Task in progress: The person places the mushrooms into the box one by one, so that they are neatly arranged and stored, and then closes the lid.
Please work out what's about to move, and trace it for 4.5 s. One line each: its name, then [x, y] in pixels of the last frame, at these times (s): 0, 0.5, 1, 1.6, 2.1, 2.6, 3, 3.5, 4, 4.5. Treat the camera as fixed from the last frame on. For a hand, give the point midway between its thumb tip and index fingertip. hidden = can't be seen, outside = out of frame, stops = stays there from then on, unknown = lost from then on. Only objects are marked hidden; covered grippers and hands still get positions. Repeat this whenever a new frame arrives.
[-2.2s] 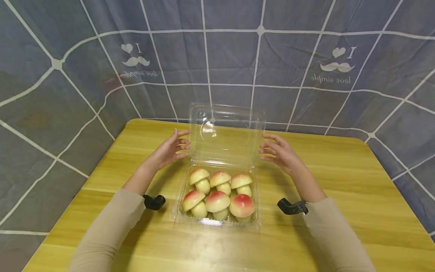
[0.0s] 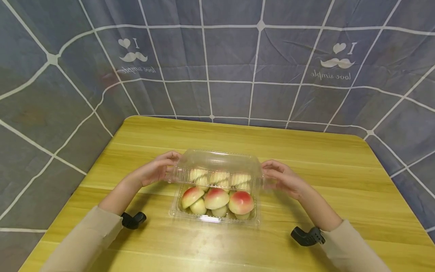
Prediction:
clear plastic clamshell box lid: [218, 168] [218, 186] stops
left hand: [177, 163] [179, 171] [178, 177] [176, 183] [176, 186] stops
right hand: [261, 170] [257, 177] [256, 182] [256, 187] [257, 194] stops

